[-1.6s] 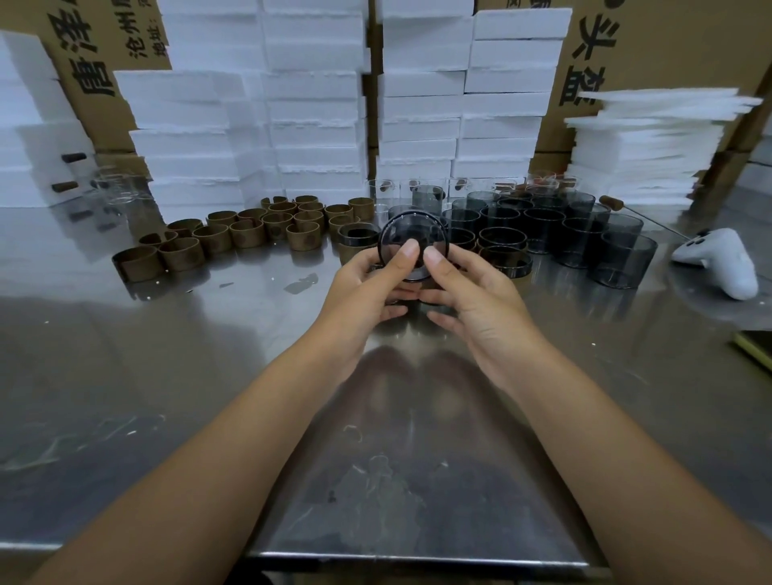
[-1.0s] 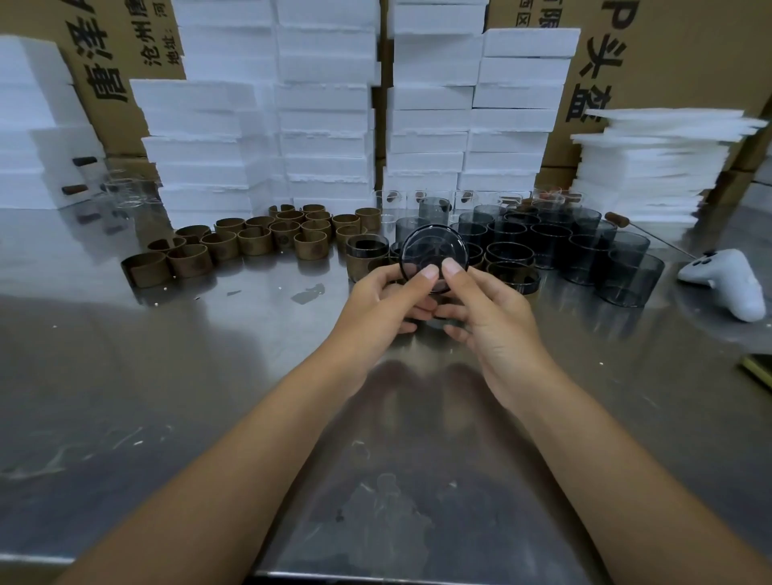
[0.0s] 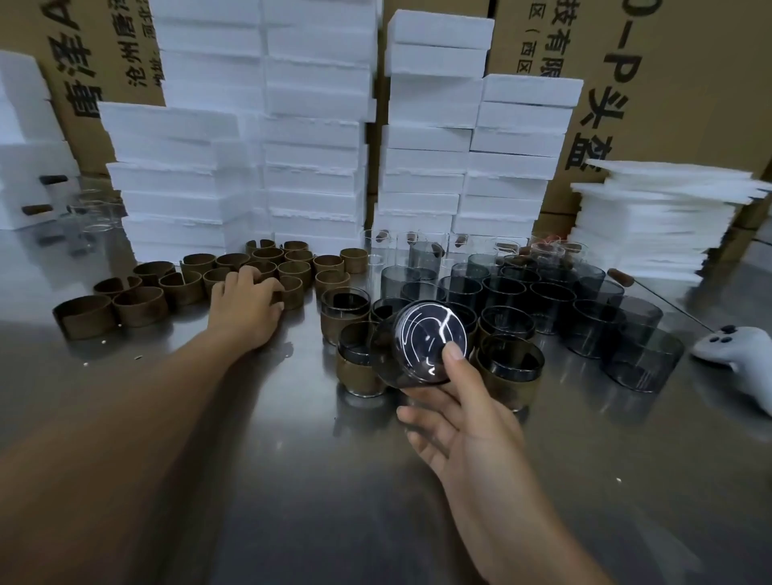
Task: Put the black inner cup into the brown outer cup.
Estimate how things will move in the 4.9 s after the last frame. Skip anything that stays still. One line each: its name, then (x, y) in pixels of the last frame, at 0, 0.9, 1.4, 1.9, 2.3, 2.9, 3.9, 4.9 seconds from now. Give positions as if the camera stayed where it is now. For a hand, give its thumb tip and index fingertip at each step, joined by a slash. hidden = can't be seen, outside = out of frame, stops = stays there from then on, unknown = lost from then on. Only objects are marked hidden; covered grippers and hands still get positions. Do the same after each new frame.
smoky black glass cup: (419, 344) (421, 348) (420, 361) (423, 374) (422, 379) (434, 368) (435, 367) (430, 351)
brown outer cup sleeve: (286, 293) (385, 350) (410, 358) (425, 377) (422, 376) (442, 362) (439, 366) (429, 381)
left hand: (279, 299)/(278, 281) (399, 304)/(417, 322) (435, 384)/(404, 287) (458, 403)/(427, 305) (451, 402)/(427, 302) (430, 356)/(442, 325) (407, 343)/(429, 331) (403, 398)/(425, 365)
right hand: (446, 364)/(402, 378) (435, 351)/(424, 368) (439, 356)/(413, 356) (468, 337)/(411, 340) (444, 354)/(411, 340) (464, 356)/(419, 329) (464, 350)/(430, 342) (479, 338)/(421, 335)

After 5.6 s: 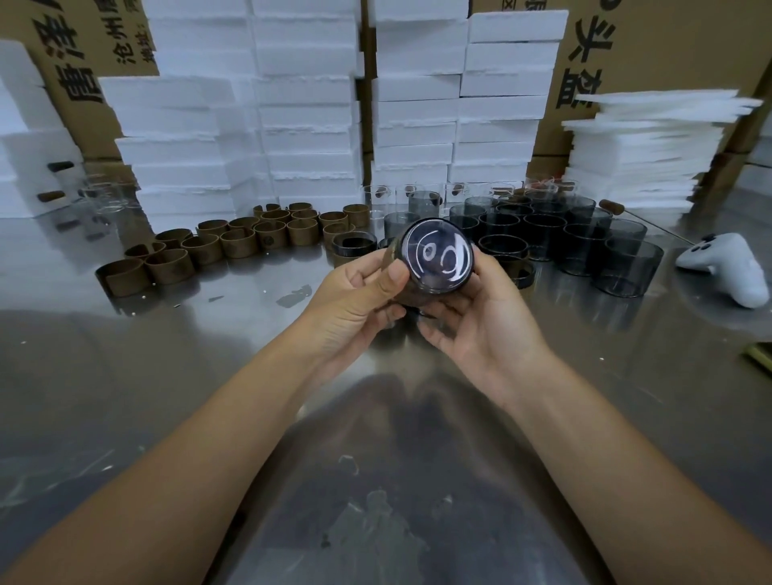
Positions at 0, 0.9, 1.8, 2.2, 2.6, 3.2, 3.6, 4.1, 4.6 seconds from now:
smoky black glass cup: (432, 259) (434, 263) (419, 306) (399, 302) (385, 291) (394, 280) stops
brown outer cup sleeve: (427, 265) (433, 260) (419, 314) (398, 312) (385, 300) (398, 290) stops
smoky black glass cup: (627, 267) (627, 267) (627, 267) (627, 267) (627, 267) (627, 267) (627, 267) (629, 271) (582, 251)
left hand: (410, 270)/(429, 255) (413, 263)/(429, 256) (410, 328)/(404, 281) (403, 321)/(382, 278) (392, 302)/(363, 263) (379, 292)/(358, 260) (388, 287)/(389, 286) (393, 291)/(404, 291) (394, 287)/(404, 283)
right hand: (454, 246)/(421, 260) (430, 259)/(450, 220) (400, 301)/(440, 266) (405, 305)/(429, 272) (394, 307)/(407, 282) (414, 299)/(413, 282) (566, 238)/(561, 219) (599, 281)/(629, 265) (532, 251)/(608, 216)

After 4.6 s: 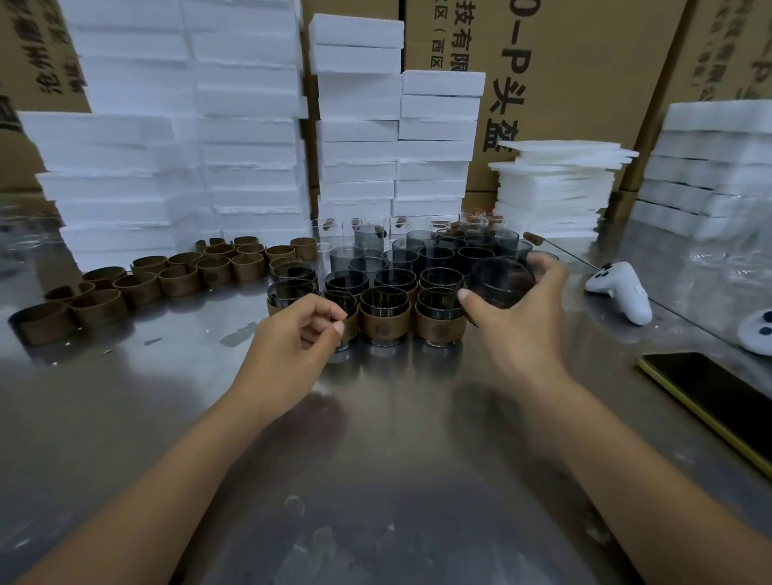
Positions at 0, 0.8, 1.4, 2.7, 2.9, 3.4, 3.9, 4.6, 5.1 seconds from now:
smoky black glass cup: (499, 286) (384, 332) (385, 330) (384, 335) (384, 334) (378, 333) (380, 333) (395, 329) (369, 329)
left hand: (338, 324)/(347, 320) (353, 300)/(366, 288) (351, 299)/(368, 287) (348, 300)/(365, 312) (345, 297)/(362, 306) (366, 313)/(381, 291) (385, 320)/(407, 302) (360, 315)/(381, 294) (387, 334)/(374, 298)
right hand: (460, 286)/(520, 254) (347, 320)/(372, 306) (347, 315)/(374, 302) (336, 334)/(372, 313) (339, 332)/(375, 311) (339, 338)/(365, 312) (341, 347)/(361, 313) (352, 324)/(382, 310) (330, 344)/(364, 304)

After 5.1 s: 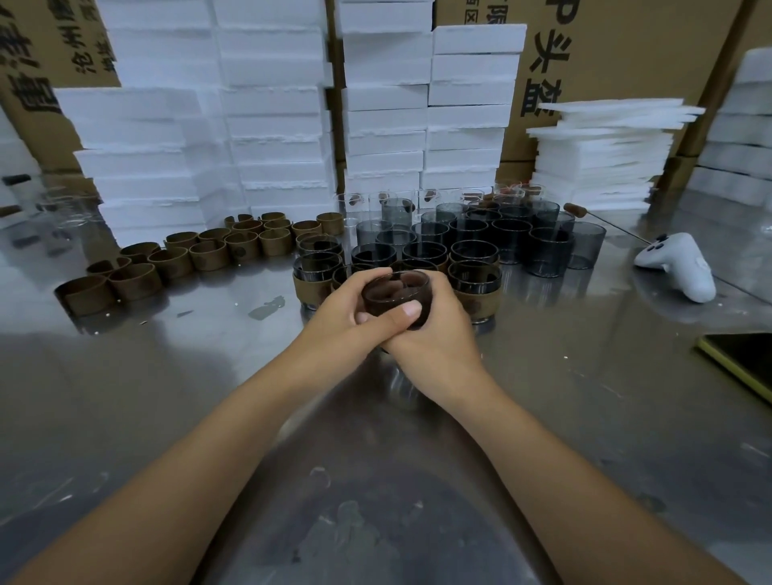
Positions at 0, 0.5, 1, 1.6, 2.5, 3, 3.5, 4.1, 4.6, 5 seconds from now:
smoky black glass cup: (397, 302) (365, 284) (389, 296) (387, 289) (387, 286) (385, 280) (382, 286) (384, 284) (383, 280) (384, 289)
left hand: (416, 306)/(402, 270) (394, 285)/(368, 249) (410, 310)/(386, 261) (405, 303)/(382, 250) (412, 306)/(387, 249) (404, 295)/(384, 240) (408, 311)/(384, 247) (406, 303)/(386, 246) (410, 296)/(382, 240) (410, 310)/(386, 250)
right hand: (356, 317)/(391, 276) (398, 324)/(388, 283) (416, 288)/(404, 291) (415, 275)/(361, 296) (418, 274)/(395, 288) (417, 262)/(363, 286) (415, 276)/(382, 315) (415, 272)/(384, 280) (413, 267)/(367, 289) (414, 276)/(379, 304)

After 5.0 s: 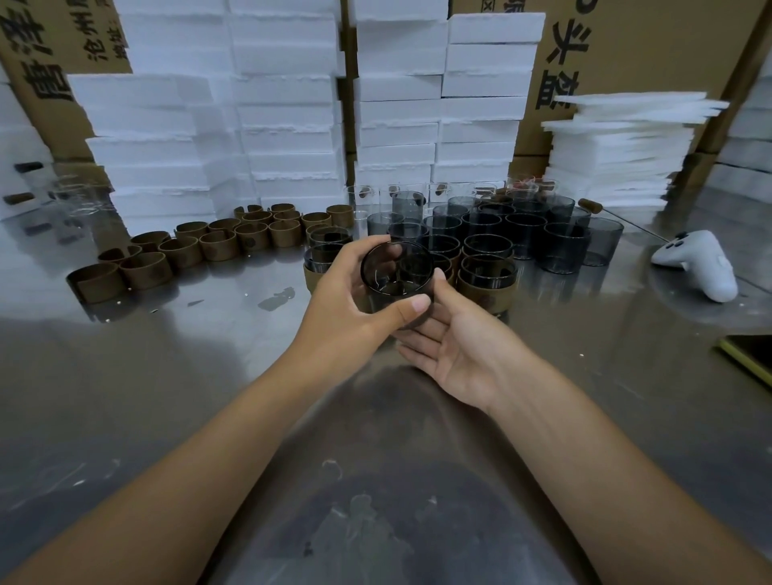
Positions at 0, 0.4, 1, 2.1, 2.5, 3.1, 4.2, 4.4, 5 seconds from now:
smoky black glass cup: (397, 281) (394, 281) (395, 287) (397, 262) (408, 269) (408, 260) (407, 266) (406, 261) (413, 262)
left hand: (424, 303)/(400, 242) (403, 268)/(392, 245) (403, 276)/(417, 261) (375, 242)/(407, 250) (390, 255)/(402, 262) (381, 256)/(404, 251) (394, 263)/(403, 258) (392, 257)/(409, 258) (389, 254)/(395, 252)
right hand: (427, 269)/(391, 296) (426, 243)/(387, 268) (406, 254)/(379, 265) (423, 245)/(386, 252) (418, 252)/(404, 257) (433, 243)/(413, 240) (416, 253)/(407, 232) (436, 242)/(414, 236) (428, 240)/(402, 256)

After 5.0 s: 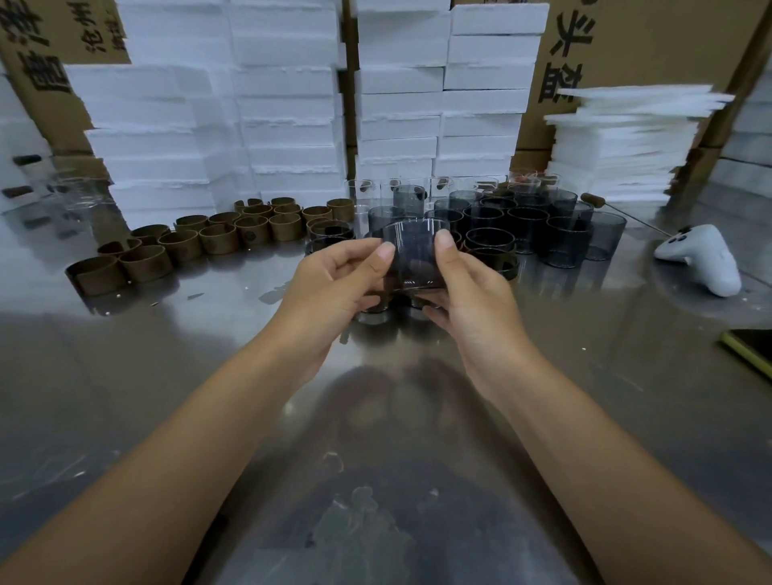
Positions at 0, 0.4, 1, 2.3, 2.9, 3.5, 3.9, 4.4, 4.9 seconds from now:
smoky black glass cup: (415, 255) (410, 261) (413, 256) (406, 245) (382, 256) (409, 255) (415, 249) (403, 273) (397, 274)
brown outer cup sleeve: (95, 275) (95, 275) (95, 275) (95, 275) (97, 274) (315, 151) (390, 219) (385, 257) (391, 259)
left hand: (391, 246)/(397, 245) (401, 256)/(416, 257) (392, 226)/(406, 216) (264, 220)/(266, 218) (104, 290)/(86, 275) (344, 182)/(330, 169) (428, 245)/(367, 180) (431, 272)/(391, 222) (443, 284)/(399, 224)
right hand: (431, 232)/(404, 249) (414, 244)/(395, 247) (435, 229)/(412, 238) (421, 248)/(403, 262) (398, 257)/(377, 276) (413, 252)/(398, 268) (425, 248)/(404, 260) (426, 247)/(408, 232) (447, 220)/(371, 243)

